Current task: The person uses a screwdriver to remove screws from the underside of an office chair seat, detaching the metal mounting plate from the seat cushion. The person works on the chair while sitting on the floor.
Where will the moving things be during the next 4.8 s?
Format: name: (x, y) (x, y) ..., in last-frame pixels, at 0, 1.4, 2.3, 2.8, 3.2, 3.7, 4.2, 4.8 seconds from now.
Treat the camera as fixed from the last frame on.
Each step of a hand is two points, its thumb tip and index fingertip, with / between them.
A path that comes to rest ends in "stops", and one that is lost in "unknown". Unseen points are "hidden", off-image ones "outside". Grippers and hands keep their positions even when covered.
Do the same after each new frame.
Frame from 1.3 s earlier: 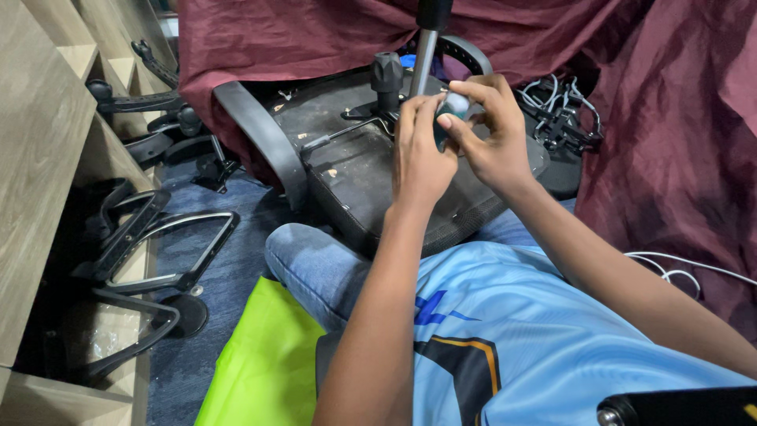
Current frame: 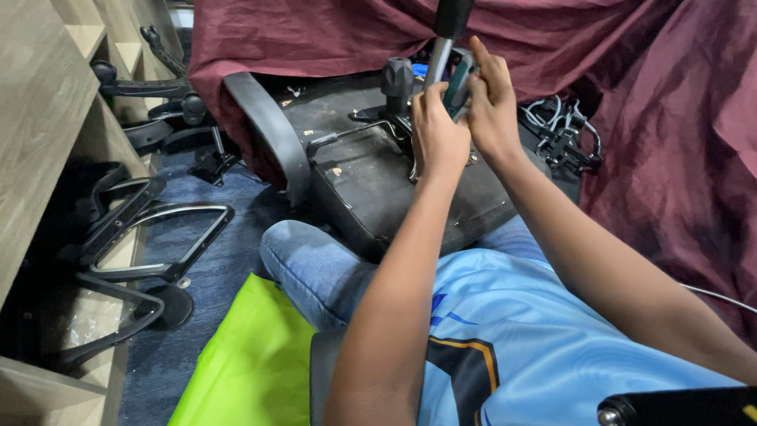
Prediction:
teal-handled screwdriver: (451, 99) (452, 108) (452, 111) (445, 110) stops
left hand: (464, 112)/(443, 82) (459, 126)/(442, 86) (462, 120)/(448, 80) (453, 119)/(438, 93) (452, 122)/(432, 93) (447, 120)/(426, 97) (454, 117)/(430, 92) (453, 116)/(429, 94)
right hand: (471, 76)/(473, 36) (463, 98)/(470, 57) (456, 94)/(466, 59) (456, 96)/(459, 59) (445, 99)/(454, 60) (445, 109)/(447, 64) (452, 103)/(448, 65) (450, 103)/(443, 66)

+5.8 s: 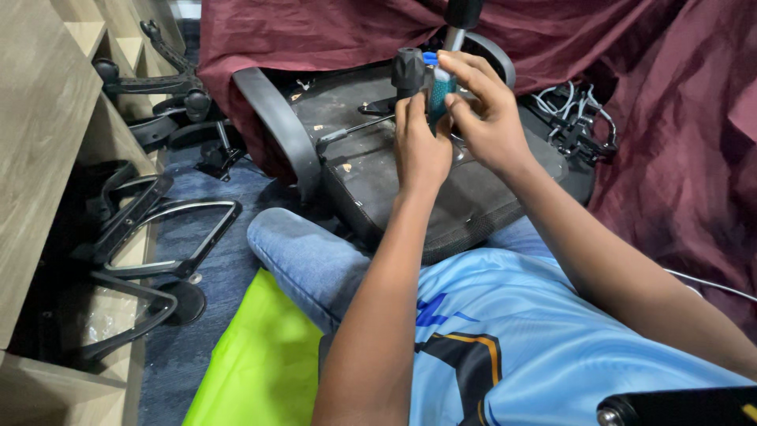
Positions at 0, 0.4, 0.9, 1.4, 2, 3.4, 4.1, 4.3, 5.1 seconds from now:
teal-handled screwdriver: (438, 104) (439, 103) (440, 102) (437, 104) (458, 102) (446, 100) (453, 123) stops
left hand: (447, 115)/(427, 92) (449, 115)/(426, 92) (449, 117)/(427, 92) (450, 115)/(428, 93) (462, 103)/(449, 72) (458, 108)/(442, 75) (430, 179)/(428, 169) (432, 178)/(429, 158) (429, 177)/(430, 160)
right hand: (454, 103)/(441, 63) (452, 104)/(439, 62) (453, 100)/(441, 57) (449, 103)/(438, 63) (458, 95)/(473, 57) (459, 108)/(458, 71) (458, 91)/(472, 72) (471, 83)/(473, 62) (466, 91)/(474, 66)

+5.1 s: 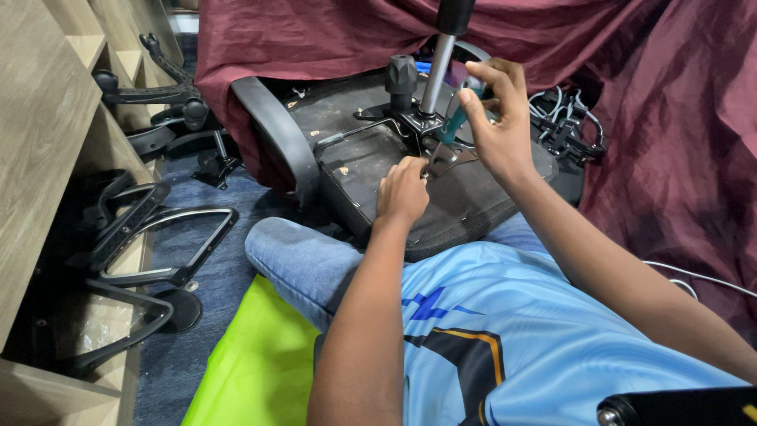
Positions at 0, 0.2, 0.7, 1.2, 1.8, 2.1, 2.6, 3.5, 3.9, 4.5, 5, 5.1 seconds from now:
teal-handled screwdriver: (454, 124) (453, 124) (453, 123) (482, 119) (497, 192) (496, 192) (494, 193) (493, 191) (474, 119) (462, 127) (452, 116) (448, 111)
right hand: (463, 95)/(471, 70) (464, 90)/(468, 70) (462, 95)/(470, 72) (513, 73)/(525, 53) (501, 147)/(493, 147) (496, 147)/(487, 150) (490, 148)/(484, 151) (495, 146)/(487, 143) (485, 84)/(510, 60) (464, 104)/(487, 79) (466, 95)/(479, 51) (451, 91)/(467, 48)

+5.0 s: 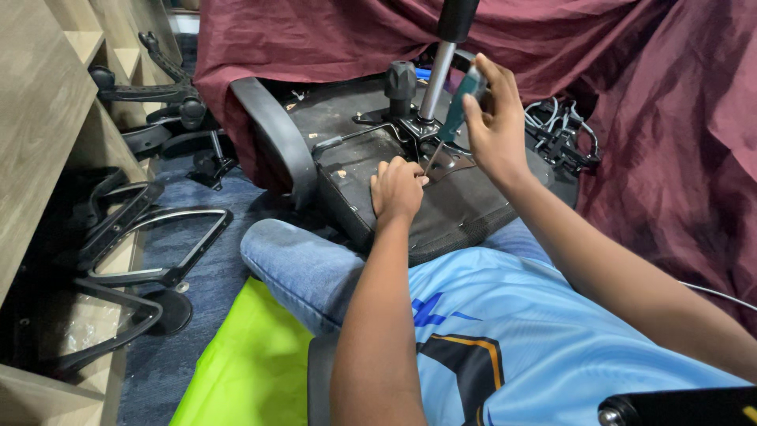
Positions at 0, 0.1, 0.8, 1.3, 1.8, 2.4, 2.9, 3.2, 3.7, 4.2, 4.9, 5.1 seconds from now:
teal-handled screwdriver: (452, 122) (448, 116) (441, 116) (450, 120) (467, 107) (461, 113) (458, 113) (452, 115) (443, 121) (448, 124) (448, 123) (452, 129)
left hand: (426, 177)/(422, 176) (426, 176)/(422, 175) (444, 144)/(426, 120) (450, 131)/(441, 102) (475, 148)/(459, 102) (473, 145)/(450, 99) (463, 144)/(446, 99) (465, 133)/(438, 96) (451, 126)/(439, 98) (457, 131)/(443, 94) (458, 122)/(442, 95) (461, 135)/(447, 101)
right hand: (466, 101)/(481, 58) (451, 97)/(468, 55) (440, 118)/(459, 68) (451, 105)/(467, 69) (482, 103)/(482, 61) (470, 101)/(475, 71) (464, 104)/(472, 70) (458, 103)/(467, 73) (450, 116)/(461, 86) (448, 114)/(455, 84) (452, 115)/(455, 82) (454, 113)/(460, 88)

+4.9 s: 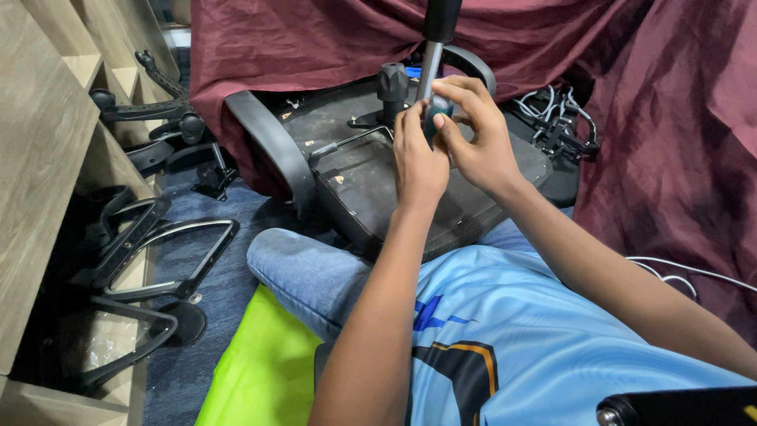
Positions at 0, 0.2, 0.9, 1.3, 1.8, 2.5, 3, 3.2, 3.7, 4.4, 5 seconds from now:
teal-handled screwdriver: (433, 128) (437, 133) (441, 126) (448, 121) (450, 124) (445, 126) (446, 130) (441, 131) (444, 121) (445, 132) (444, 136)
left hand: (444, 126)/(426, 100) (449, 138)/(430, 106) (453, 127)/(435, 97) (457, 120)/(443, 88) (455, 134)/(444, 97) (459, 127)/(445, 95) (454, 138)/(441, 108) (445, 144)/(429, 125) (452, 122)/(440, 89) (428, 190)/(420, 173) (447, 164)/(426, 136)
right hand: (435, 120)/(434, 87) (438, 117)/(442, 93) (450, 116)/(443, 88) (451, 110)/(453, 80) (444, 117)/(457, 88) (452, 117)/(453, 87) (449, 115)/(455, 89) (454, 109)/(455, 77) (457, 112)/(454, 86) (459, 108)/(456, 76) (435, 116)/(463, 94)

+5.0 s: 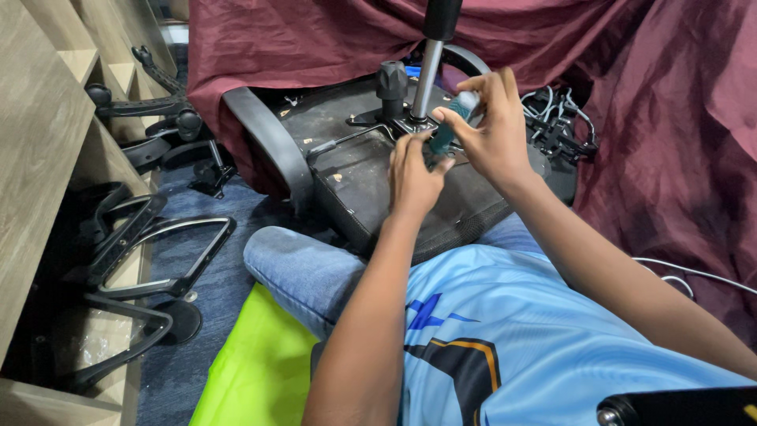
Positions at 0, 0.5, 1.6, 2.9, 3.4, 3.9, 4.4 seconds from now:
teal-handled screwdriver: (445, 134) (436, 129) (441, 126) (432, 126) (436, 135) (438, 135) (419, 117)
left hand: (448, 162)/(427, 133) (442, 143)/(430, 114) (443, 136)/(438, 100) (439, 138)/(426, 111) (441, 146)/(433, 125) (446, 146)/(430, 122) (427, 140)/(414, 121)
right hand: (436, 113)/(466, 91) (434, 124)/(436, 87) (442, 118)/(438, 83) (432, 114)/(427, 89) (448, 128)/(438, 110) (431, 108)/(444, 109) (408, 124)/(415, 97)

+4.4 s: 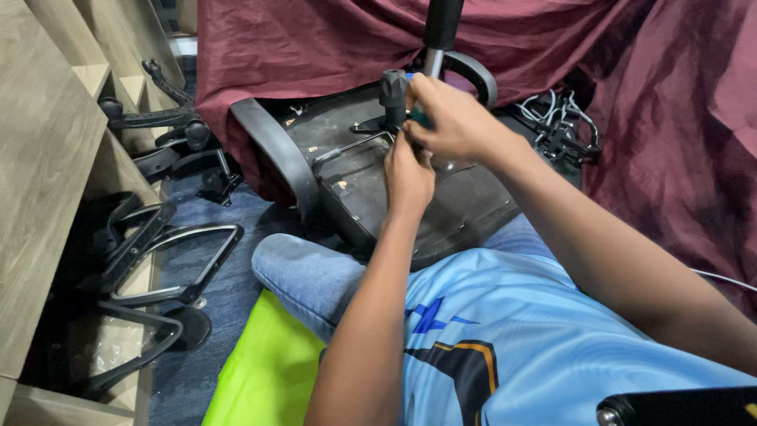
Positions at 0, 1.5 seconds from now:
left hand: (427, 145)/(414, 126) (441, 135)/(422, 104)
right hand: (407, 129)/(414, 103) (437, 108)/(431, 75)

